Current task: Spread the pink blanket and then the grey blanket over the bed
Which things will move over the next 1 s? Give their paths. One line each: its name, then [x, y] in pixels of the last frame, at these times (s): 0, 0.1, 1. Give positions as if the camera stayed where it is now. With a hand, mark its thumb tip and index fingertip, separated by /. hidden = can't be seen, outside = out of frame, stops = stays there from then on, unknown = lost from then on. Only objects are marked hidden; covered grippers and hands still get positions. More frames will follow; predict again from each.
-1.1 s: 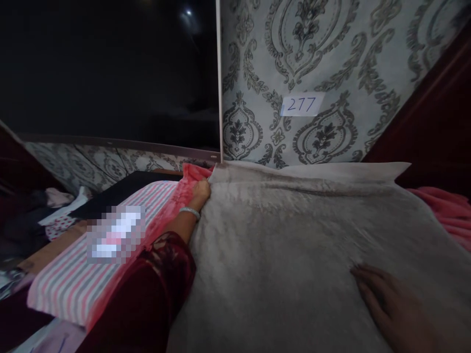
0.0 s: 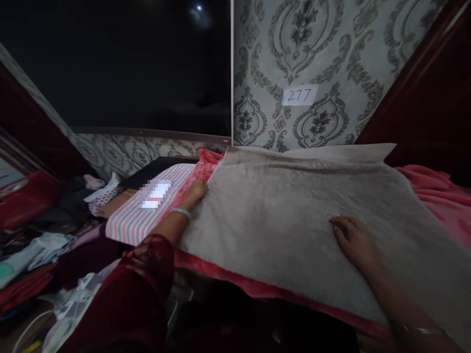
grey blanket: [302, 226] [302, 225] [274, 220]
left hand: [209, 185]/[207, 185] [208, 189]/[205, 190] [181, 216]/[184, 214]
right hand: [334, 226]/[329, 222] [335, 226]/[329, 222] [286, 213]/[282, 209]

